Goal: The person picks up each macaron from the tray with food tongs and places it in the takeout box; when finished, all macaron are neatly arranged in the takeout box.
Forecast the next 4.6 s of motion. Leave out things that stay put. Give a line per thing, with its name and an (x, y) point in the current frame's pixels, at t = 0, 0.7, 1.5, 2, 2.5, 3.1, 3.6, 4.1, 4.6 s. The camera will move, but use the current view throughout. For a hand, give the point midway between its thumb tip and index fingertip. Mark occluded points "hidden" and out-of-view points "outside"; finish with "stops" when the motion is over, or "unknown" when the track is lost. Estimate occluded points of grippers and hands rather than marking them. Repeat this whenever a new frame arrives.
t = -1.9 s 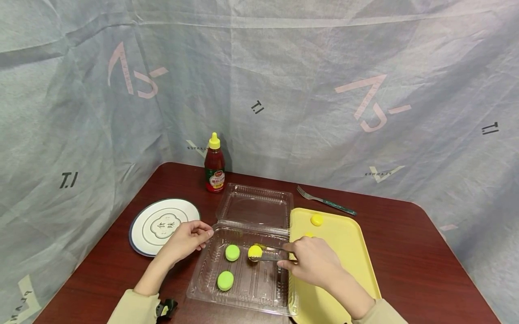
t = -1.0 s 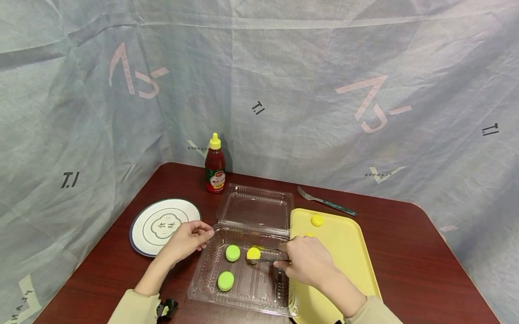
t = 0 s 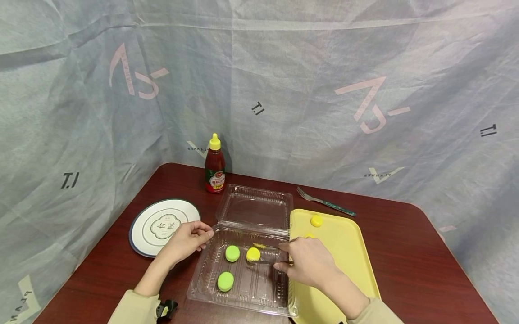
metal food tongs: (274, 256) (286, 253) (319, 256) (331, 262) (331, 266) stops
right hand: (282, 262) (292, 256) (327, 265) (338, 270) (339, 275) (337, 275) (340, 280) stops

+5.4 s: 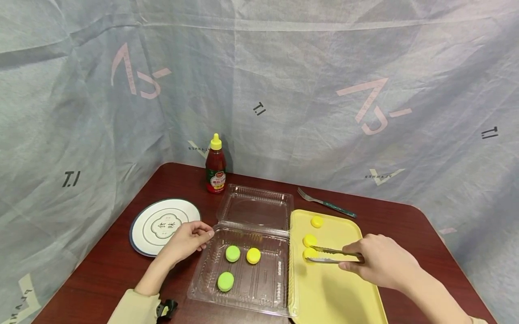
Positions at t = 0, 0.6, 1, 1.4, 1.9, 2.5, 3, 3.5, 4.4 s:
metal food tongs: (335, 257) (312, 253) (299, 259) (284, 267) (275, 274) (270, 279) (270, 279) (272, 277) (291, 260)
yellow macaron: (311, 255) (287, 253) (275, 261) (261, 270) (253, 279) (251, 283) stops
right hand: (346, 267) (321, 262) (311, 268) (296, 275) (289, 281) (286, 284) (285, 285) (284, 283) (299, 268)

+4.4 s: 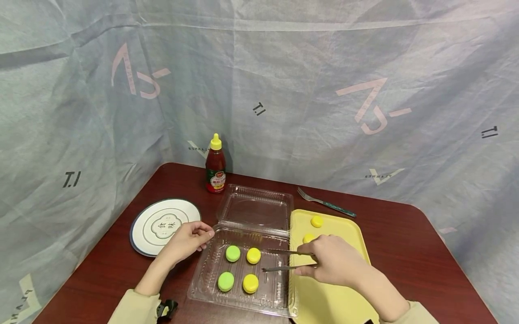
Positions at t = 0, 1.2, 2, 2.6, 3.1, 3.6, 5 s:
metal food tongs: (291, 260) (329, 232) (330, 236) (329, 239) (330, 239) (330, 238) (321, 235)
yellow macaron: (309, 239) (309, 239) (309, 239) (309, 239) (310, 241) (311, 240) (299, 234)
right hand: (299, 268) (335, 237) (337, 240) (337, 243) (335, 244) (337, 243) (330, 243)

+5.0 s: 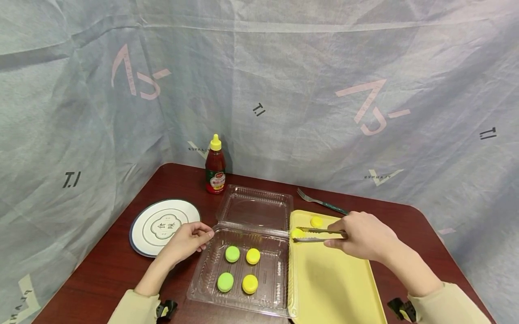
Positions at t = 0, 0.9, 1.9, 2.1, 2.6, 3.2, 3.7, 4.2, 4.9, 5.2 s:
metal food tongs: (320, 236) (299, 250) (290, 255) (289, 255) (287, 256) (286, 256) (288, 256) (291, 253) (314, 235) (322, 228)
yellow macaron: (298, 235) (278, 251) (273, 257) stops
right hand: (330, 243) (314, 259) (304, 262) (303, 263) (302, 263) (302, 263) (303, 263) (306, 261) (321, 242) (329, 232)

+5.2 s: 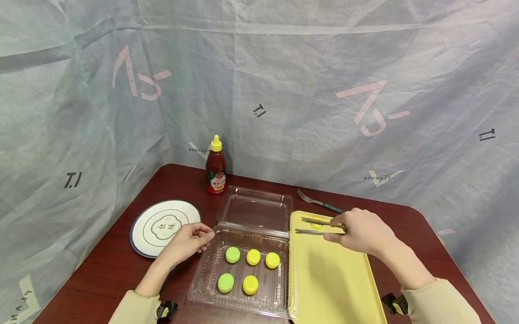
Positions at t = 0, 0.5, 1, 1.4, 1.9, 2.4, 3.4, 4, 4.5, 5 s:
metal food tongs: (322, 229) (332, 220) (334, 220) (333, 221) (331, 222) (331, 222) (335, 221) (327, 224) (314, 236) (302, 257)
yellow macaron: (316, 224) (316, 224) (316, 224) (316, 224) (316, 224) (316, 223) (319, 221) (305, 222) (290, 235) (279, 258)
right hand: (329, 233) (340, 226) (342, 225) (341, 226) (340, 228) (339, 230) (343, 229) (335, 232) (329, 246) (315, 266)

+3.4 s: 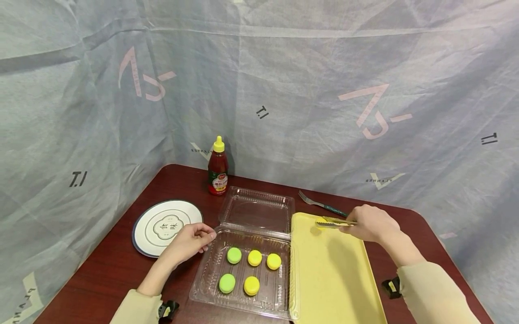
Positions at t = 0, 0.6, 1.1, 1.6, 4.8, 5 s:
metal food tongs: (337, 223) (328, 226) (315, 238) (304, 258) (299, 276) (309, 269)
yellow macaron: (320, 222) (307, 223) (292, 237) (281, 259) (273, 289) (273, 289)
right hand: (345, 231) (336, 234) (330, 248) (316, 268) (312, 283) (317, 272)

